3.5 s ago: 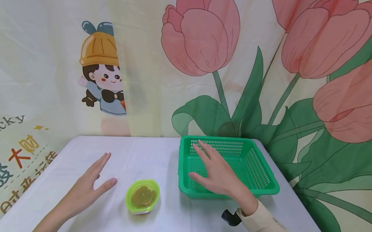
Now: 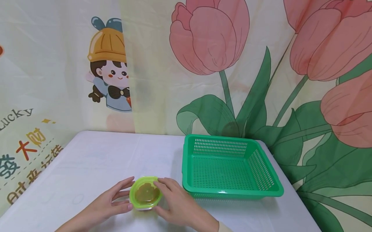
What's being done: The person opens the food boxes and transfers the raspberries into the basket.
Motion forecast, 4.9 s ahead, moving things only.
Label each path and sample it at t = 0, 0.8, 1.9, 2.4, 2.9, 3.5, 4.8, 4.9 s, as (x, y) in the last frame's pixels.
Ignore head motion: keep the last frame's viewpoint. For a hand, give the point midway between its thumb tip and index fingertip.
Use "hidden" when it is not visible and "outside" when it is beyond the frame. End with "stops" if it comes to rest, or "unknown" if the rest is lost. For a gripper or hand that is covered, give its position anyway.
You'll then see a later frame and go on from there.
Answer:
lime green plastic lid: (146, 193) (146, 192) (146, 192) (146, 193) (146, 193) (146, 192) (145, 180) (147, 178)
right hand: (145, 192) (144, 197) (145, 199) (145, 200) (145, 199) (148, 202) (146, 184) (148, 180)

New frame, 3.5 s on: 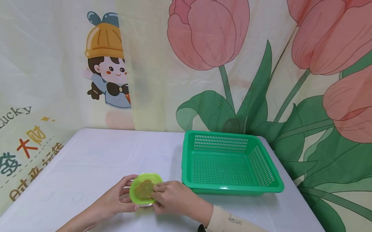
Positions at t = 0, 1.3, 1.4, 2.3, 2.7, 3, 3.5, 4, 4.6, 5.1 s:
lime green plastic lid: (146, 189) (145, 177) (147, 175) (152, 156) (153, 152) (153, 150) (153, 150) (153, 152) (153, 158) (154, 161)
right hand: (148, 199) (146, 181) (147, 177) (154, 150) (155, 147) (155, 146) (154, 146) (153, 148) (151, 151) (152, 151)

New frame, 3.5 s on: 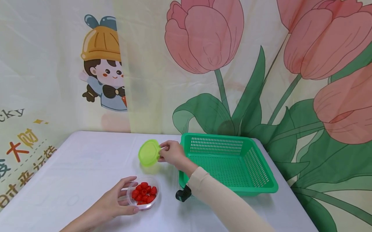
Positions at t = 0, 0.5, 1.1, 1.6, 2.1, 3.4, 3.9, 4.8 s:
lime green plastic lid: (149, 153) (150, 155) (149, 160) (150, 164) stops
right hand: (151, 148) (150, 150) (148, 154) (148, 154) (149, 152) (142, 172) (139, 179) (135, 187)

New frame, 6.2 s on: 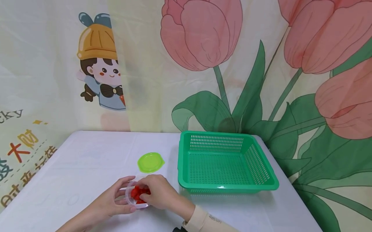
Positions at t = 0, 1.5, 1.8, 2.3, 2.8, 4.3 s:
red raspberry: hidden (134, 196) (134, 195) (134, 196) (135, 195) (184, 146)
right hand: (130, 189) (127, 192) (127, 193) (126, 193) (128, 192) (176, 146)

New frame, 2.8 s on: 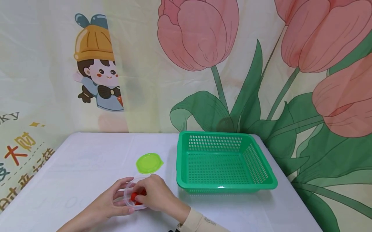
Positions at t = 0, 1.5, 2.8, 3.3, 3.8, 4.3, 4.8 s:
red raspberry: (134, 197) (182, 147) (193, 148) (191, 151) (190, 154) (191, 158) (190, 159)
right hand: (126, 193) (174, 146) (184, 146) (183, 149) (182, 151) (182, 155) (182, 157)

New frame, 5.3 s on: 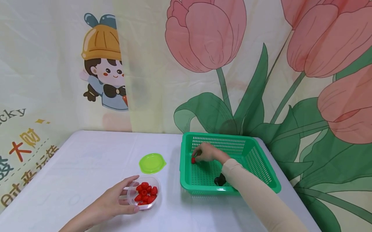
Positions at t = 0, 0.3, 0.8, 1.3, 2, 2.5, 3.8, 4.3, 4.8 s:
right hand: (185, 157) (186, 152) (179, 151) (164, 164) (147, 181) (142, 186) (140, 194) (140, 195) (139, 197)

